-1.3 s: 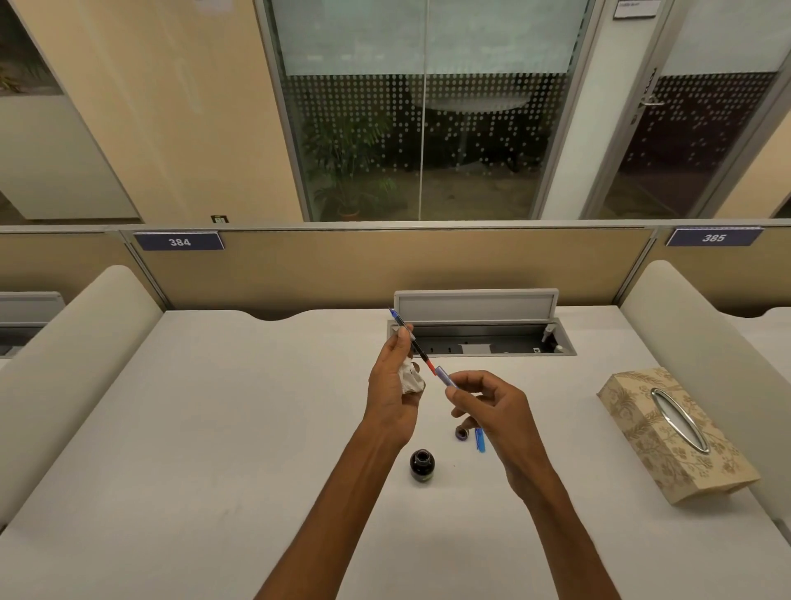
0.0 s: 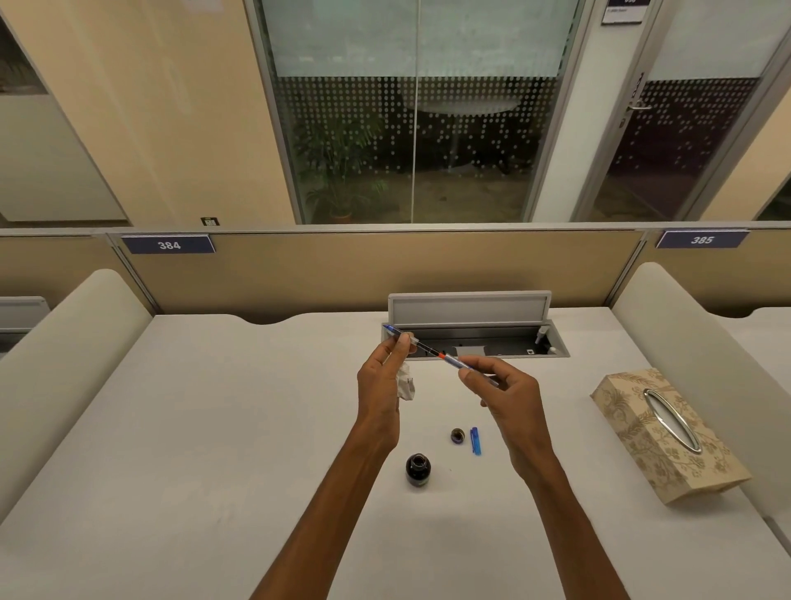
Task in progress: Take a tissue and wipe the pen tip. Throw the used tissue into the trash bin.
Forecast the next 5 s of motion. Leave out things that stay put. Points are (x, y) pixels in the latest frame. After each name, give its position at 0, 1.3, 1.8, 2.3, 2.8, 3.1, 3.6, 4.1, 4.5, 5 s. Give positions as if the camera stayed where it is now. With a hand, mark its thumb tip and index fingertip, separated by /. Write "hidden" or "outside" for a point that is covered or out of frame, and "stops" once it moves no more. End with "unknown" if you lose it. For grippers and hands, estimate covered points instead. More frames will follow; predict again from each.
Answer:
blue and silver fountain pen: (441, 355) (440, 350) (434, 352) (435, 357) (442, 362) (441, 364) (442, 377) (440, 381) (460, 390) (459, 473)
crumpled white tissue: (405, 381) (421, 383) (414, 385) (416, 389) (419, 392) (416, 393) (419, 400) (418, 407) (413, 412) (403, 446)
left hand: (404, 339)/(408, 337) (422, 340)/(425, 338) (417, 342)/(420, 340) (421, 345)/(424, 344) (423, 346)/(428, 347) (421, 348)/(426, 348) (424, 355)/(430, 355) (427, 363)/(432, 362) (407, 370)/(414, 370) (407, 419)/(412, 425)
right hand: (465, 371)/(464, 358) (459, 341)/(445, 367) (444, 356)/(443, 356) (443, 361)/(442, 360) (439, 364)/(446, 361) (440, 363)/(443, 364) (452, 364)/(441, 375) (435, 380)/(437, 381) (455, 392)/(454, 393) (459, 479)/(460, 478)

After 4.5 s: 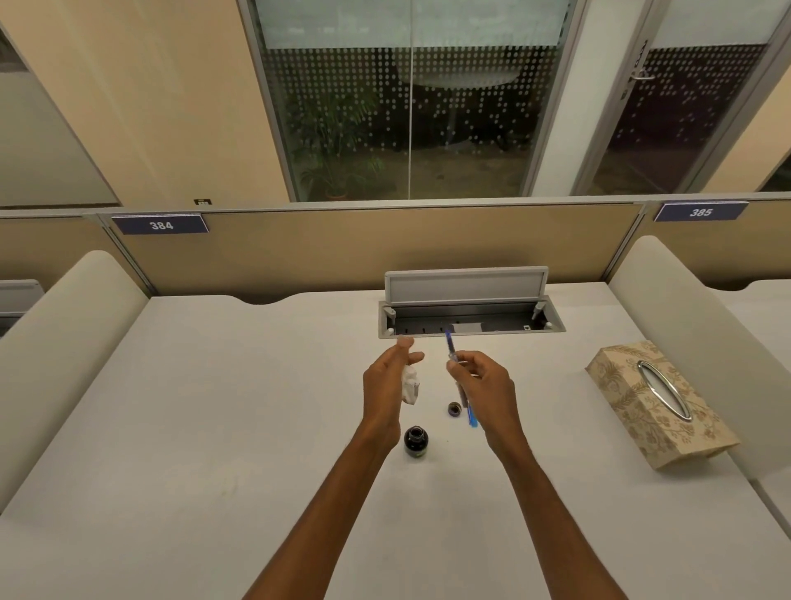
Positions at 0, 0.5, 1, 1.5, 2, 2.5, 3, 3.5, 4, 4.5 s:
blue and silver fountain pen: (456, 362) (455, 444) (449, 451) (428, 480) (428, 480) (428, 480) (428, 480) hidden hidden hidden
crumpled white tissue: (409, 385) (400, 418) (395, 430) (362, 421) (303, 417) (220, 494) outside outside outside outside
left hand: (403, 344)/(411, 345) (404, 392)/(409, 398) (393, 414)/(406, 402) (345, 393)/(368, 392) (298, 421)/(295, 402) (214, 492)/(208, 488) outside outside outside outside
right hand: (451, 366)/(451, 366) (455, 450)/(456, 449) (446, 437)/(454, 438) (351, 419)/(348, 391) (308, 408)/(300, 400) (216, 511)/(199, 478) outside outside outside outside

